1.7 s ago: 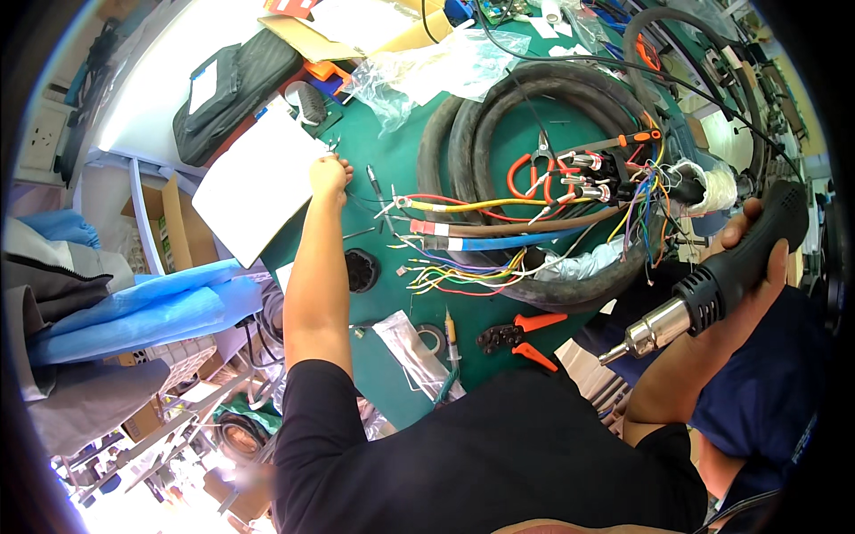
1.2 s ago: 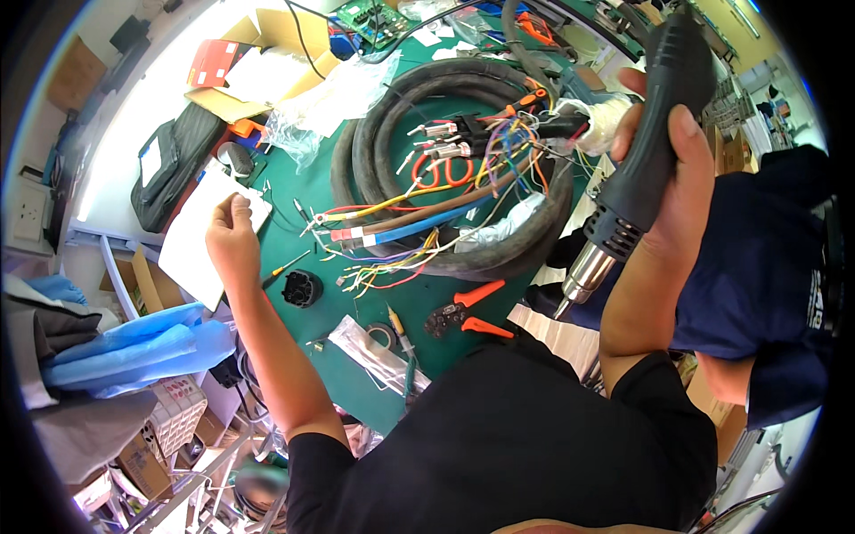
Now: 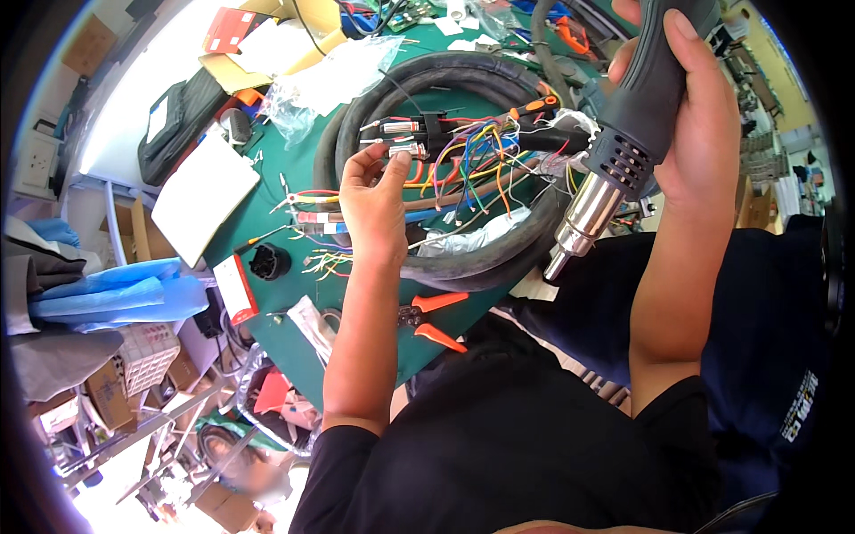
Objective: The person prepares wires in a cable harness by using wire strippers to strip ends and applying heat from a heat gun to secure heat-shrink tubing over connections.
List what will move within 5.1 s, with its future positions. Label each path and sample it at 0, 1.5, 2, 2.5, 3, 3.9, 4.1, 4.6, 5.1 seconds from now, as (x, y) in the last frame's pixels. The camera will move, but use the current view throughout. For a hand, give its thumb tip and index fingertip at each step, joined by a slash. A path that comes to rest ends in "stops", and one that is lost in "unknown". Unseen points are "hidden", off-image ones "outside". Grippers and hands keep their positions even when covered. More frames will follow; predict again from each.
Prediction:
black heat gun: (637, 120) (569, 8) outside outside outside outside outside outside outside
cable harness with black connector and colored wires: (441, 136) (441, 136) (441, 136) (441, 136) (441, 136) (457, 140) (463, 136) (432, 138) (432, 138)
left hand: (403, 152)/(387, 145) (399, 146)/(389, 139) (385, 191)/(367, 187) (439, 156)/(432, 145) (421, 119)/(405, 133) (395, 121)/(392, 136) (399, 122)/(397, 135) (388, 165)/(368, 171) (426, 127)/(408, 134)
right hand: (686, 4)/(629, 10) outside unknown

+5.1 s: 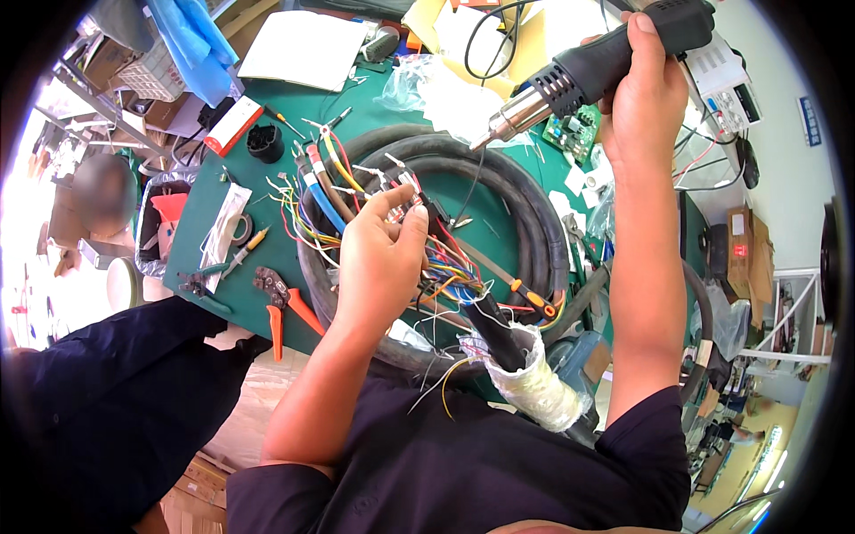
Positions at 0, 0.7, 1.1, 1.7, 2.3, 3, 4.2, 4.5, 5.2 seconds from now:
black heat gun: (590, 69) (579, 70) (594, 74) (592, 74) (568, 71) (599, 76) (587, 77) (546, 66) (487, 62)
left hand: (425, 213)/(415, 200) (413, 301)/(408, 296) (334, 268)/(343, 267) (450, 263)/(436, 216) (444, 250)/(428, 219) (385, 159)/(393, 135) (335, 142)/(341, 144) (313, 177)/(323, 180) (266, 274)/(273, 276)
right hand: (647, 19)/(626, 21) (627, 17)/(610, 9) (652, 21)/(629, 14) (653, 28)/(628, 22) (631, 14)/(610, 5) (654, 31)/(630, 22) (640, 24)/(617, 12) (595, 4)/outside outside

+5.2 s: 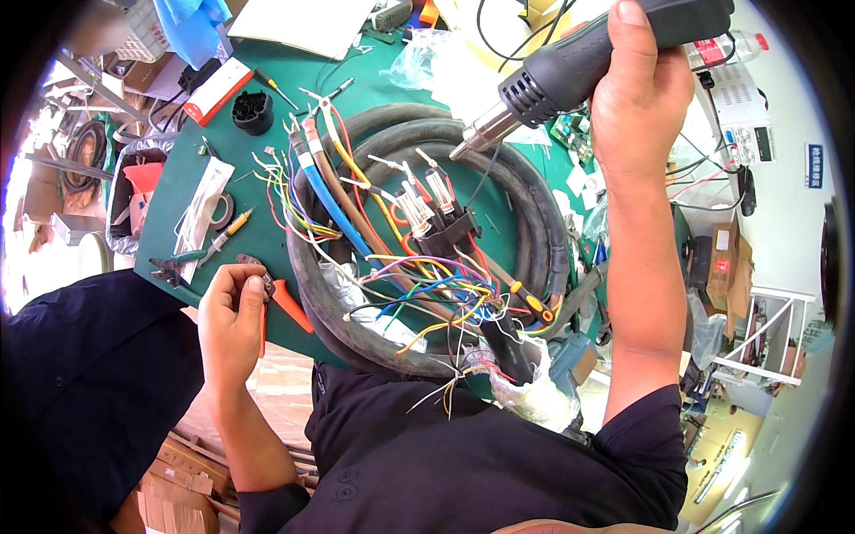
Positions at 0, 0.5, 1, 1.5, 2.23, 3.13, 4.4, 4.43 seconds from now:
black heat gun: (568, 72) (558, 75) (550, 74) (548, 75) (543, 76) stops
left hand: (256, 277)/(263, 278) (264, 282)/(266, 281) (270, 283)/(270, 281) (276, 282)/(275, 278) (277, 283)/(275, 279) (278, 286)/(276, 282) (285, 288)/(282, 281) (285, 288)/(282, 281)
right hand: (633, 4)/(616, 9) outside/(602, 2) outside outside (604, 0)/(589, 1) outside outside outside

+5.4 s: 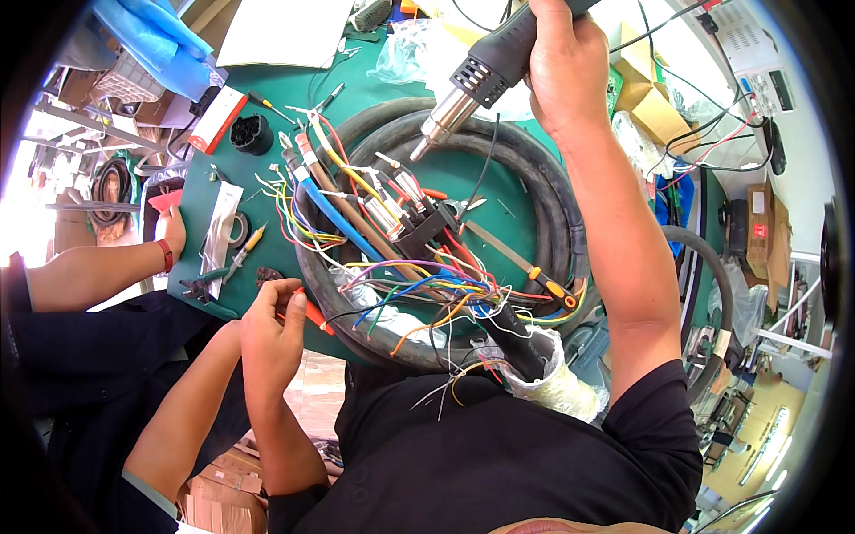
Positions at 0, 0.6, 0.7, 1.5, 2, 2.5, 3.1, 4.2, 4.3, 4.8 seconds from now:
black heat gun: (505, 53) (498, 51) (497, 51) (499, 52) (484, 66) (472, 64) (470, 63) (506, 67) (486, 62) (422, 83)
right hand: outside/(527, 6) outside/(522, 5) outside/(521, 4) outside outside outside outside outside outside outside

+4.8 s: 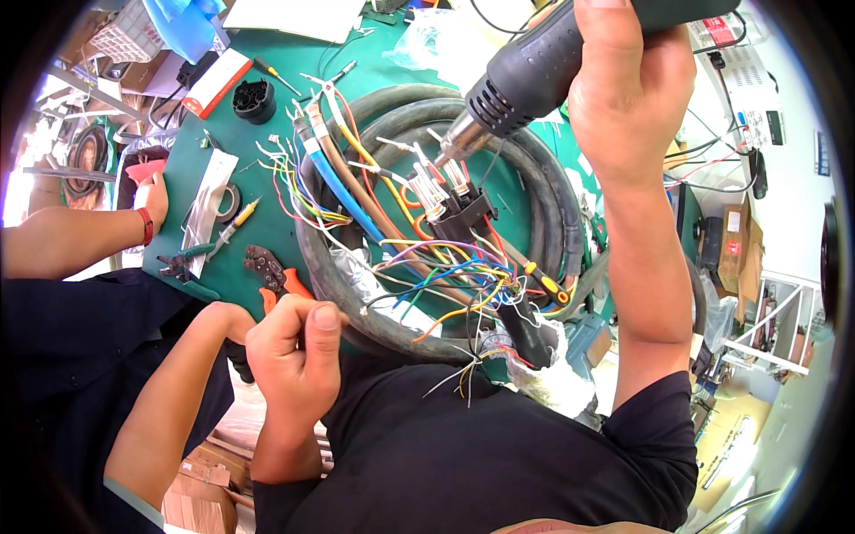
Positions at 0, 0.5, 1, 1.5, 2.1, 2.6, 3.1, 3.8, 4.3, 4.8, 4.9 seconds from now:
black heat gun: (534, 72) (526, 73) (520, 73) (518, 72) (521, 69) (529, 66) (584, 61) (562, 62) (554, 81) (560, 75) (561, 77)
left hand: (328, 303)/(332, 322) (347, 311)/(335, 329) (406, 316)/(382, 295) (402, 315)/(385, 298) stops
right hand: outside outside outside outside outside outside outside/(632, 4) outside (627, 2)/outside (640, 0)/outside (644, 7)/outside

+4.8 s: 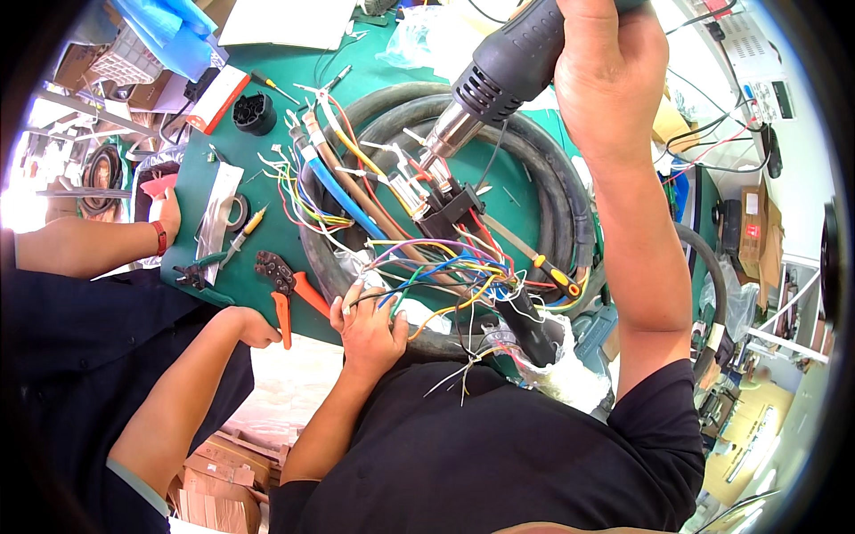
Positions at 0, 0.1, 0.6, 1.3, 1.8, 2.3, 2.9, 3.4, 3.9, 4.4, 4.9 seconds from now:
black heat gun: (518, 56) (519, 58) (536, 54) (550, 55) (569, 54) (575, 63) (581, 62) (585, 65) (592, 65) (589, 64) (582, 56)
left hand: (402, 314)/(392, 302) (403, 314)/(393, 301) (403, 314)/(392, 301) (401, 317)/(393, 303) (374, 259)/(377, 252) (399, 148)/(421, 144) (394, 158)/(403, 149) (392, 152)/(406, 156) (389, 155)/(404, 153) (387, 157)/(402, 151) (383, 157)/(406, 143)
right hand: outside outside outside outside (625, 4)/outside (620, 11)/(600, 7) (625, 15)/(602, 9) (633, 20)/(609, 12) (640, 20)/(616, 13) (646, 18)/(617, 12) (637, 1)/outside

